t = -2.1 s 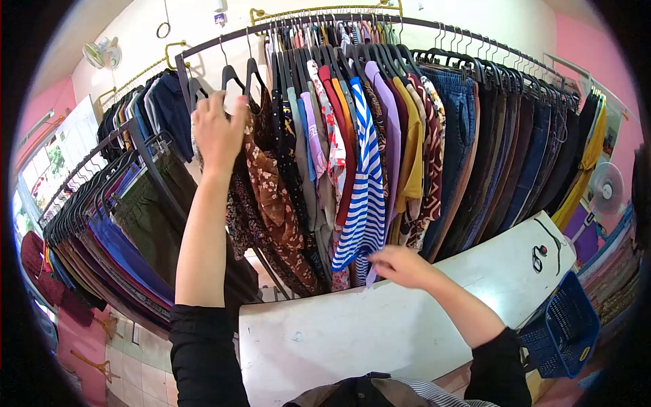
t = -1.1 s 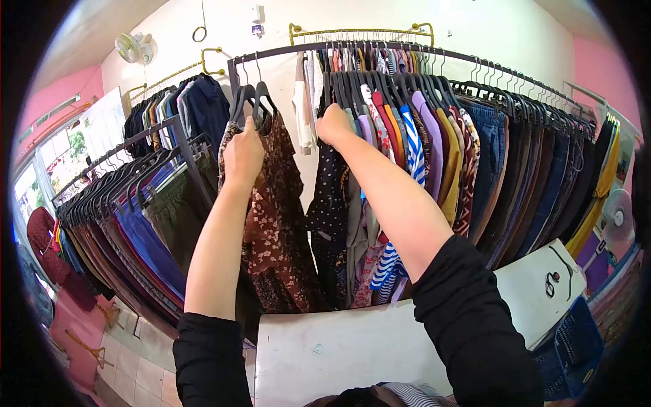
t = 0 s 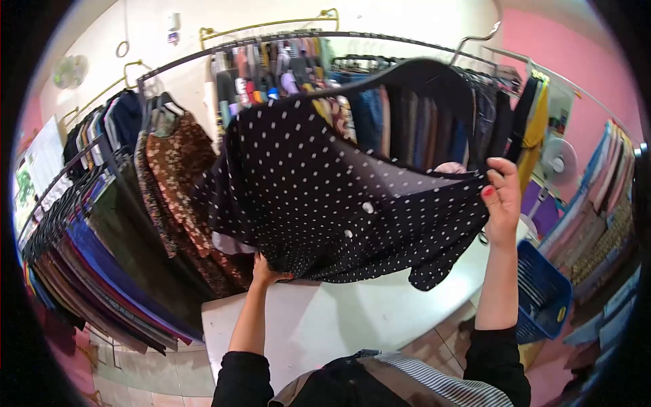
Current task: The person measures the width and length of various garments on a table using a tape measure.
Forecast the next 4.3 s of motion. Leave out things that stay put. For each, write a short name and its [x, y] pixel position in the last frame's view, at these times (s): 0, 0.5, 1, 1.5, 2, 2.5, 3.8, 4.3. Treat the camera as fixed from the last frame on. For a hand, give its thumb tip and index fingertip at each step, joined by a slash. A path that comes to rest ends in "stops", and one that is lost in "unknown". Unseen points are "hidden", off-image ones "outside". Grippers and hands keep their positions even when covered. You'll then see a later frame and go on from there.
black polka-dot dress on hanger: [331, 209] [490, 247] [536, 314] [446, 292] [428, 288] [424, 261] [440, 247] [440, 247]
black retractable tape measure with strap: [488, 226] [488, 226] [488, 226] [488, 226] [488, 226] [488, 226] [431, 276] [453, 248]
left hand: [290, 279]/[263, 244] [405, 346]/[396, 340] [442, 356]/[441, 345] [381, 301]/[369, 295] [406, 300]/[393, 286] [384, 259]/[375, 247] [428, 274]/[428, 275] [382, 290]/[382, 291]
right hand: [484, 186]/[485, 172] [595, 235]/[599, 227] [579, 273]/[581, 269] [474, 238]/[475, 234] [438, 256]/[440, 252] [414, 227]/[414, 223] [441, 266]/[435, 260] [458, 245]/[455, 239]

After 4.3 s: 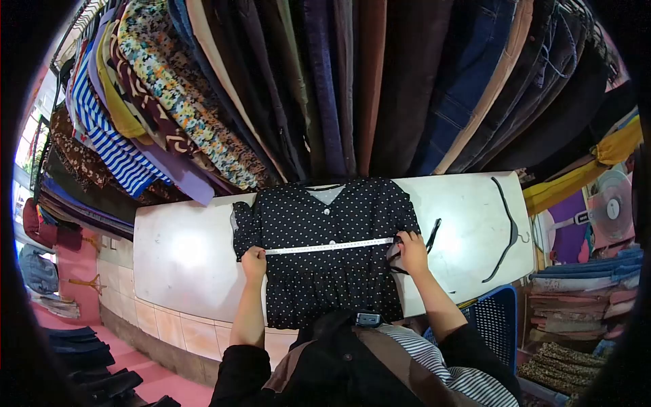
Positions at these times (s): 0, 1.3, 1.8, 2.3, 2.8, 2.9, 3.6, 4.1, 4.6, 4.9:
black polka-dot dress on hanger: [328, 256] [285, 268] [247, 279] [243, 272] [329, 253] [338, 252] [318, 250] [276, 258] [335, 245] [335, 245]
black retractable tape measure with strap: [398, 240] [357, 250] [308, 253] [333, 252] [457, 255] [471, 255] [476, 245] [393, 272] [269, 290] [259, 291]
left hand: [261, 252]/[262, 252] [246, 307]/[230, 292] [234, 270]/[224, 255] [217, 289]/[201, 288] [329, 230]/[318, 208] [341, 234]/[335, 213] [242, 238]/[221, 224] [217, 270]/[197, 260] [253, 286]/[260, 282] [247, 291]/[250, 290]
right hand: [400, 245]/[400, 235] [351, 254]/[357, 244] [306, 263]/[304, 248] [328, 256]/[338, 242] [455, 254]/[465, 250] [470, 254]/[478, 251] [475, 243]/[482, 244] [387, 273]/[399, 264] [266, 297]/[264, 287] [255, 298]/[252, 289]

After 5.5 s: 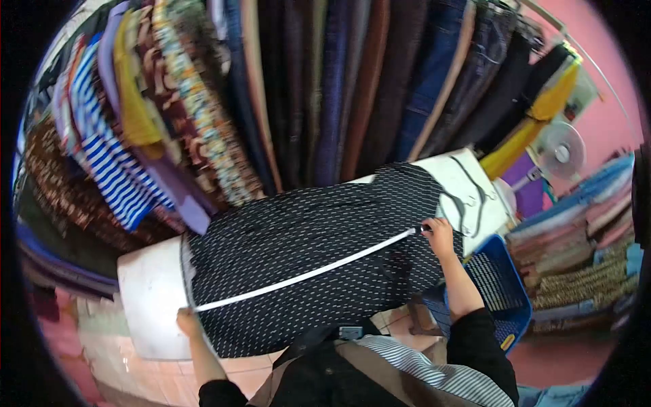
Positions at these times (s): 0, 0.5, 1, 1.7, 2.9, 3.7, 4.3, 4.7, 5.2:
black polka-dot dress on hanger: [320, 259] [320, 259] [320, 259] [320, 259] [263, 292] [187, 251] [117, 188] [89, 157] [79, 154]
black retractable tape measure with strap: [424, 228] [445, 214] [444, 215] [506, 191] [459, 206] stops
left hand: [190, 313]/[190, 311] [187, 312]/[187, 312] [190, 300]/[191, 301] [326, 259]/[321, 252] [239, 371]/[232, 369] [128, 299]/[131, 292] [67, 194]/[70, 182] [140, 315]/[130, 310] [136, 314]/[127, 309]
right hand: [425, 233]/[425, 225] [446, 220]/[445, 215] [443, 223]/[443, 216] [500, 193]/[505, 191] [347, 290]/[352, 284] [115, 303]/[86, 263] unknown

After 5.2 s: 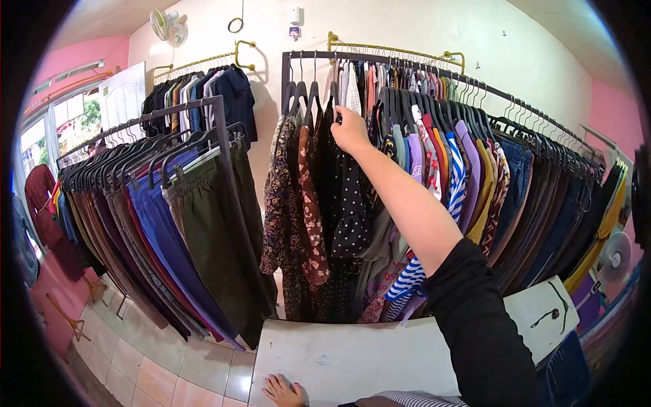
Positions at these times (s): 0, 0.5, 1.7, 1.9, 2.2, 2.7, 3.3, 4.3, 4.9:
black polka-dot dress on hanger: [346, 209] [343, 225] stops
navy and yellow patterned dress on hanger: [374, 173] [369, 189] [550, 293] [592, 316] [572, 374] [528, 394] [476, 375] [480, 350] [483, 348]
left hand: [298, 384]/[279, 375] [295, 384]/[278, 376] [428, 360]/[407, 334] [469, 375]/[469, 351] outside outside [470, 379]/[466, 362] [470, 331]/[464, 317] [455, 350]/[445, 341]
right hand: [336, 124]/[338, 109] [384, 120]/[387, 119] unknown

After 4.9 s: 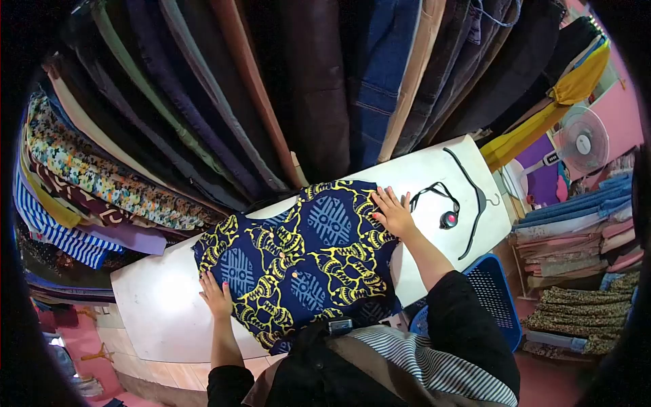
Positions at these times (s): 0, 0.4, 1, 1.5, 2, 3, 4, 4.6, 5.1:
navy and yellow patterned dress on hanger: [300, 265] [300, 263] [300, 263] [300, 263] [300, 263] [300, 263] [267, 284] [261, 291] [329, 263]
black retractable tape measure with strap: [449, 220] [450, 218] [349, 270] [305, 296] [301, 297] [394, 249] [293, 227] [339, 290] [444, 258]
left hand: [225, 283]/[208, 272] [225, 284]/[207, 272] [284, 295]/[283, 286] [288, 301]/[289, 292] [293, 302]/[294, 302] [231, 308]/[231, 310] [233, 333]/[216, 339] [212, 285]/[195, 284] [268, 286]/[260, 277]
right hand: [375, 215]/[375, 194] [444, 221]/[457, 209] [345, 276]/[341, 265] [309, 312]/[295, 287] [300, 305]/[292, 296] [394, 256]/[391, 246] [293, 237]/[293, 224] [333, 299]/[336, 286] [438, 260]/[440, 258]

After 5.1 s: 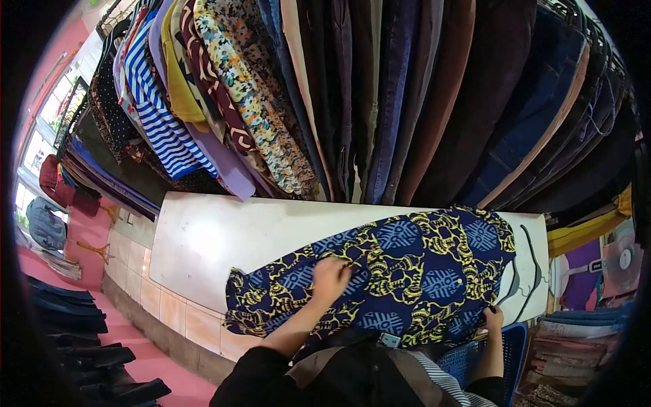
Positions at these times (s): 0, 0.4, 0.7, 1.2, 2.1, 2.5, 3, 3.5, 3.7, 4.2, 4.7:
navy and yellow patterned dress on hanger: [387, 280] [376, 284] [365, 273] [357, 270] stops
black retractable tape measure with strap: [490, 310] [492, 306] [484, 300] [438, 304] [425, 300] [291, 281] [360, 275] [487, 287] [500, 283] [497, 282] [448, 298]
left hand: [350, 272]/[346, 262] [281, 268]/[263, 257] [296, 215]/[282, 197] [265, 251]/[240, 225] [232, 291]/[209, 278] [286, 280]/[292, 281] [200, 260]/[201, 260] [200, 260]/[200, 260] [200, 257]/[201, 259] [197, 255]/[197, 257] [338, 279]/[338, 276]
right hand: [486, 310]/[487, 310] [487, 305]/[490, 304] [477, 300]/[488, 296] [431, 304]/[440, 303] [416, 301]/[426, 297] [290, 291]/[289, 279] [357, 281]/[358, 270] [487, 293]/[489, 284] [500, 290]/[501, 283] [493, 290]/[494, 283] [438, 305]/[440, 297]

